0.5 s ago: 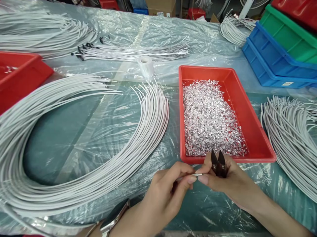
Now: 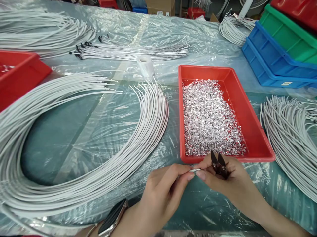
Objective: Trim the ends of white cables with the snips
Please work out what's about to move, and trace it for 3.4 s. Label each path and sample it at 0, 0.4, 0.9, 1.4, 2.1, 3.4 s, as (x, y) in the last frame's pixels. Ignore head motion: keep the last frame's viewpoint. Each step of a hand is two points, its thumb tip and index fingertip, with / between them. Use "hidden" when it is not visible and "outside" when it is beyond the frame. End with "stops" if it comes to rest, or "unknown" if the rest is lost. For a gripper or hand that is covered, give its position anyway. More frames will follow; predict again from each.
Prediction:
left hand: (188, 175)/(192, 177) (189, 176)/(194, 177) (188, 175)/(195, 179) (193, 178)/(194, 186) (192, 179)/(194, 190) (195, 170)/(194, 199)
right hand: (195, 170)/(198, 175) (195, 170)/(202, 176) (194, 171)/(203, 179) (196, 175)/(205, 181) (196, 176)/(204, 186) (199, 175)/(205, 181)

